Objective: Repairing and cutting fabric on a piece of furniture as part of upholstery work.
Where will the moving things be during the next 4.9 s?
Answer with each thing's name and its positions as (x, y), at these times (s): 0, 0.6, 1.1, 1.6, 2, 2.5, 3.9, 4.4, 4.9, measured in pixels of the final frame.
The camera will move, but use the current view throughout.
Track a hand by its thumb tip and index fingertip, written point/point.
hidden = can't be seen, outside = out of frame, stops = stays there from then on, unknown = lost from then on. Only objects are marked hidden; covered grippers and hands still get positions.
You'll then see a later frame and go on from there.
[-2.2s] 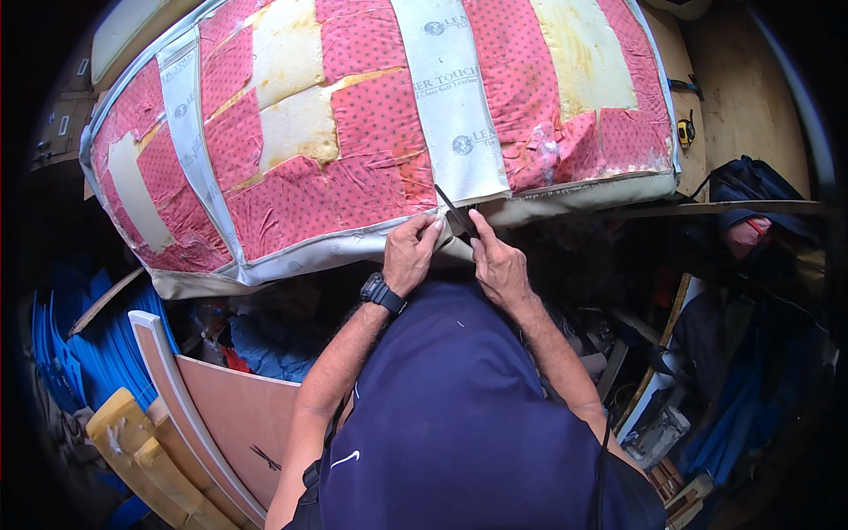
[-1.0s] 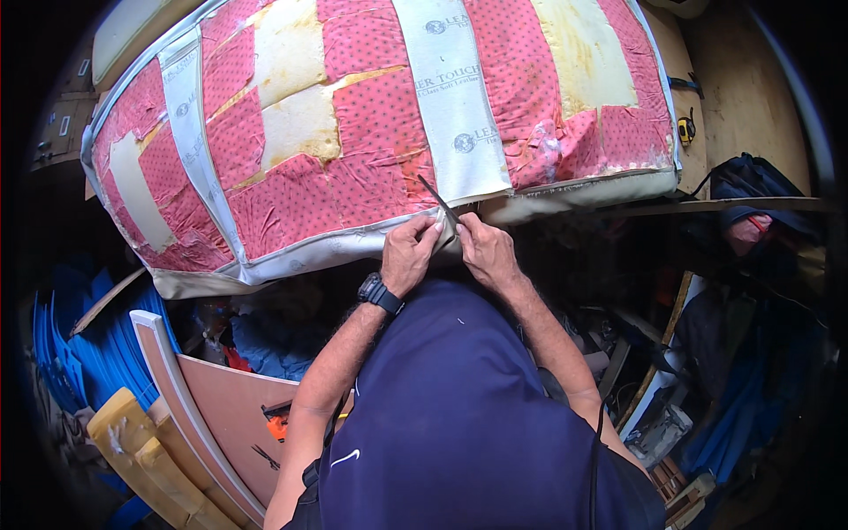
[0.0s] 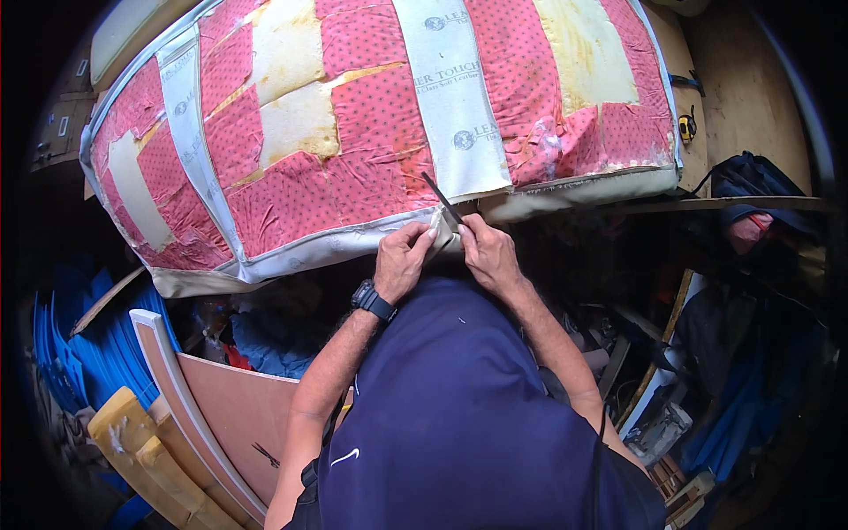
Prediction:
thin dark metal blade: (443, 199) (433, 196) (431, 196) (436, 200) (426, 198) (431, 203) (497, 185) (511, 178) (492, 134)
cream leather upholstery cover: (444, 233) (441, 233) (441, 233) (440, 237) (438, 238) (433, 247) (454, 231) (458, 230) (437, 228)
left hand: (432, 233)/(432, 231) (433, 233)/(433, 232) (432, 234)/(432, 233) (429, 244)/(429, 244) (428, 242)/(427, 242) (416, 258)/(415, 256) (444, 210)/(441, 206) (449, 208)/(447, 203) (439, 184)/(435, 181)
right hand: (463, 229)/(467, 229) (453, 221)/(457, 222) (453, 219)/(455, 218) (457, 225)/(460, 223) (447, 223)/(451, 220) (451, 231)/(454, 228) (498, 207)/(501, 206) (504, 202)/(508, 181) (504, 161)/(507, 152)

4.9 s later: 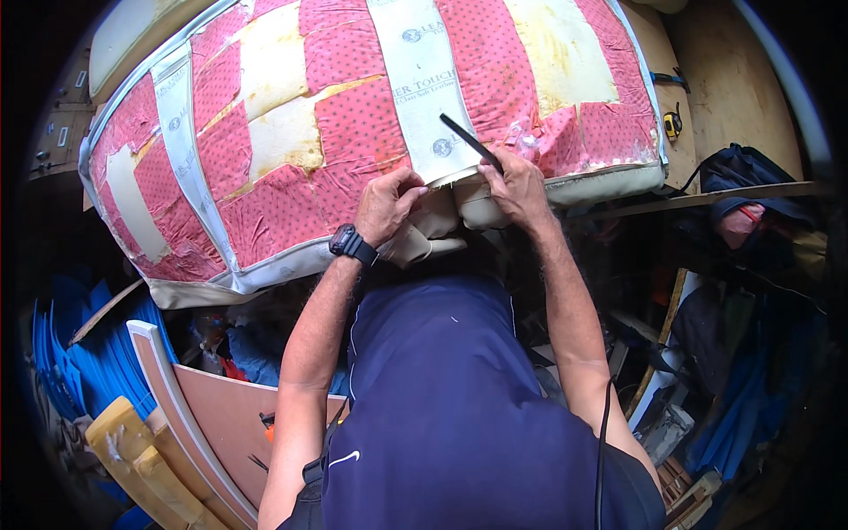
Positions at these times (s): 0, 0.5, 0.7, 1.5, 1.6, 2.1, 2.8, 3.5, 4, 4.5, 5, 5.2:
thin dark metal blade: (470, 140) (478, 134) (480, 134) (484, 149) (482, 150) (490, 178) (458, 100) (429, 41) (432, 47) (425, 59) (440, 58) (439, 76)
cream leather upholstery cover: (420, 236) (418, 232) (418, 233) (419, 234) (419, 234) (433, 239) (414, 236) (398, 234) (408, 236) (404, 240) (428, 232) (429, 234)
left hand: (421, 192)/(417, 190) (417, 185)/(417, 178) (417, 186)/(419, 180) (418, 192)/(424, 186) (418, 192)/(423, 186) (424, 217)/(424, 207) (445, 203)/(444, 201) (441, 179)/(435, 171) (466, 175)/(460, 160) (452, 227)/(449, 215) (413, 229)/(399, 232) (415, 229)/(404, 231)
right hand: (483, 167)/(486, 158) (479, 167)/(481, 167) (480, 168)/(481, 168) (486, 182)/(490, 180) (485, 183)/(488, 182) (492, 204)/(496, 202) (529, 165)/(519, 148) (458, 78)/(453, 53) (455, 60)/(451, 48) (457, 77)/(449, 67) (468, 74)/(465, 58) (472, 71)/(453, 54)

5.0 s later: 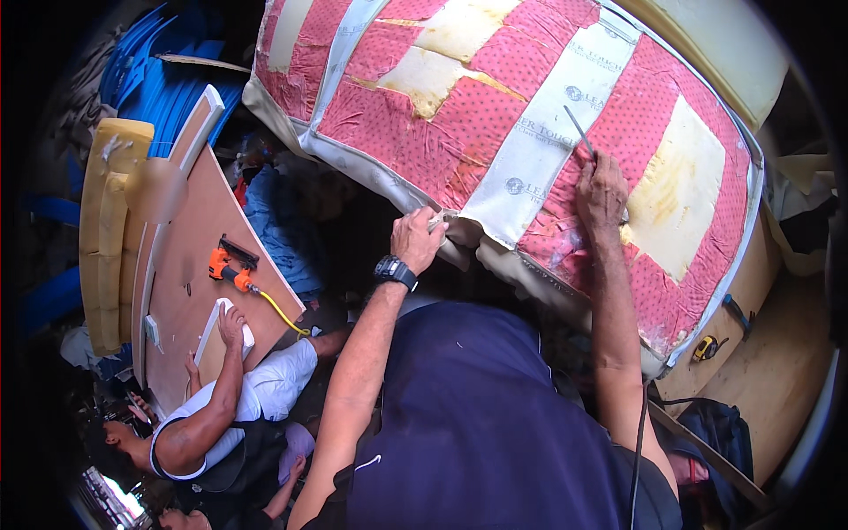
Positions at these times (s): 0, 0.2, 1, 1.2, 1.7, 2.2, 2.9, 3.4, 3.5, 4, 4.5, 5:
thin dark metal blade: (580, 132) (567, 143) (503, 193) (487, 206) (453, 209) (445, 227) (448, 198) (443, 221) (449, 217) (446, 192) (438, 202) (441, 192)
cream leather upholstery cover: (453, 238) (452, 239) (484, 242) (447, 237) (427, 240) (419, 243) (409, 235) (403, 235) (402, 236) (402, 233) (394, 231) (390, 231)
left hand: (445, 226)/(434, 219) (446, 227)/(438, 221) (474, 235)/(470, 233) (438, 232)/(434, 235) (425, 233)/(415, 236) (413, 233)/(401, 234) (405, 230)/(395, 231) (395, 226)/(387, 226) (393, 226)/(387, 227) (395, 229)/(389, 229) (379, 228)/(372, 228) (378, 227)/(373, 227)
right hand: (589, 162)/(597, 149) (594, 163)/(593, 139) (498, 199)/(498, 192) (475, 240)/(477, 237) (449, 241)/(452, 239) (441, 258)/(444, 257) (438, 230)/(442, 229) (433, 249)/(436, 249) (434, 245)/(437, 245) (434, 224)/(438, 223) (428, 233)/(433, 234) (427, 224)/(432, 226)

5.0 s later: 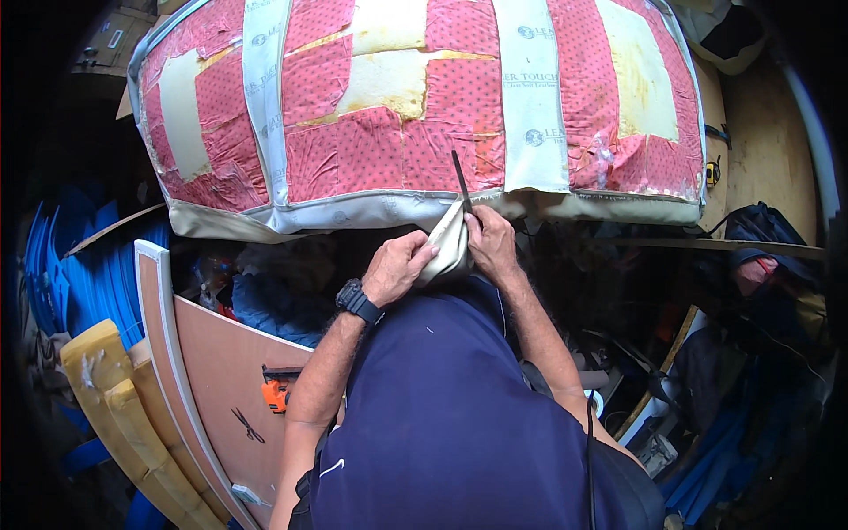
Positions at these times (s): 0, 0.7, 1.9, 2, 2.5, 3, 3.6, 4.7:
thin dark metal blade: (461, 182) (458, 180) (492, 235) (491, 233) (583, 180) (554, 158) (548, 137) (582, 146)
cream leather upholstery cover: (447, 246) (440, 249) (442, 237) (444, 237) (429, 240) (442, 226) (413, 222) (441, 227)
left hand: (435, 249)/(425, 253) (424, 256)/(410, 261) (426, 244)/(424, 230) (432, 246)/(430, 232) (418, 233)/(414, 220) (440, 225)/(433, 202) (506, 177)/(502, 174) (446, 208)/(440, 201)
right hand: (470, 218)/(473, 218) (463, 216)/(464, 214) (481, 258)/(474, 260) (484, 259)/(477, 261) (561, 198)/(560, 194) (548, 187)/(552, 185) (554, 169)/(558, 179) (565, 175)/(563, 175)

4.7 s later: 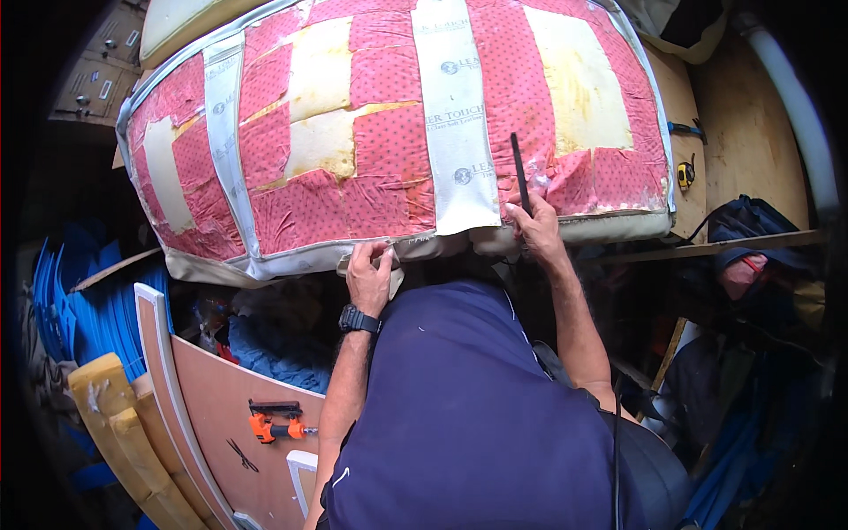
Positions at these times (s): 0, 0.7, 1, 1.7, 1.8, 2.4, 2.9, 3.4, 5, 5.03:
thin dark metal blade: (521, 174) (433, 228) (420, 250) (408, 272) (412, 275) (417, 236) (400, 221) (393, 224) (394, 237) (391, 232)
cream leather upholstery cover: (388, 270) (397, 273) (408, 287) (380, 285) (382, 288) (394, 285) (384, 289) (377, 292) (364, 301) (364, 300)
left hand: (391, 252)/(385, 246) (391, 272)/(380, 268) (403, 286)/(390, 280) (383, 273)/(389, 265) (385, 272)/(391, 264) (386, 273)/(389, 274) (384, 275)/(383, 275) (370, 286)/(371, 287) (350, 302)/(349, 302) (350, 303)/(349, 303)
right hand: (505, 206)/(505, 206) (443, 263)/(441, 261) (417, 275)/(414, 268) (393, 296)/(390, 304) (394, 297)/(390, 304) (420, 265)/(420, 265) (404, 253)/(404, 254) (399, 257)/(404, 262) (395, 268)/(401, 276) (394, 263)/(399, 271)

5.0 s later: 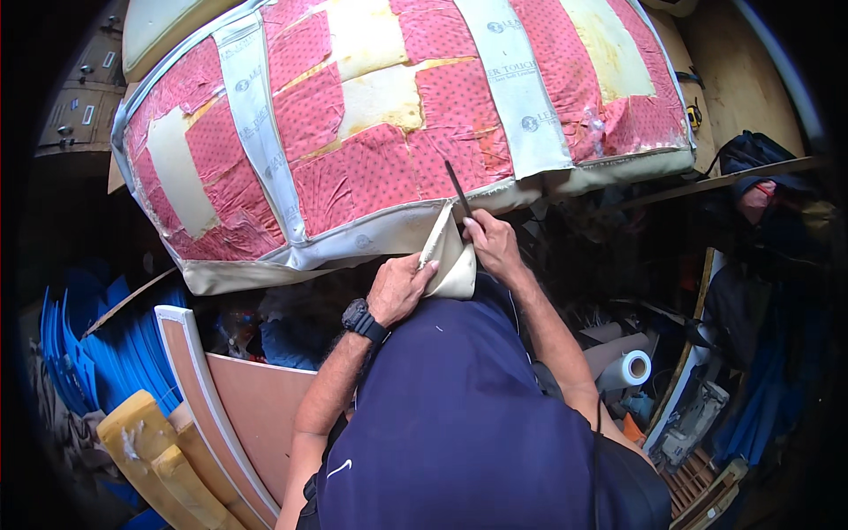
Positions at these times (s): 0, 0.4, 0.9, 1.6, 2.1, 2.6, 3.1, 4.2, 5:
thin dark metal blade: (458, 189) (445, 184) (438, 183) (437, 192) (438, 216) (421, 194) (420, 198) (424, 228) (412, 225)
cream leather upholstery cover: (449, 260) (448, 261) (438, 266) (421, 276) (410, 280) (404, 283) (398, 286) (371, 298) (360, 304)
left hand: (438, 264)/(430, 267) (438, 263)/(430, 266) (425, 276)/(420, 273) (406, 289)/(401, 287) (392, 299)/(383, 302) (384, 302)/(377, 303) (374, 310)/(368, 312) (346, 327)/(339, 335) (326, 342)/(325, 345)
right hand: (467, 219)/(471, 228) (457, 213)/(464, 221) (449, 213)/(454, 221) (445, 222)/(451, 232) (449, 242)/(456, 248) (430, 223)/(437, 230) (428, 227)/(434, 234) (431, 252)/(442, 260) (417, 249)/(428, 256)

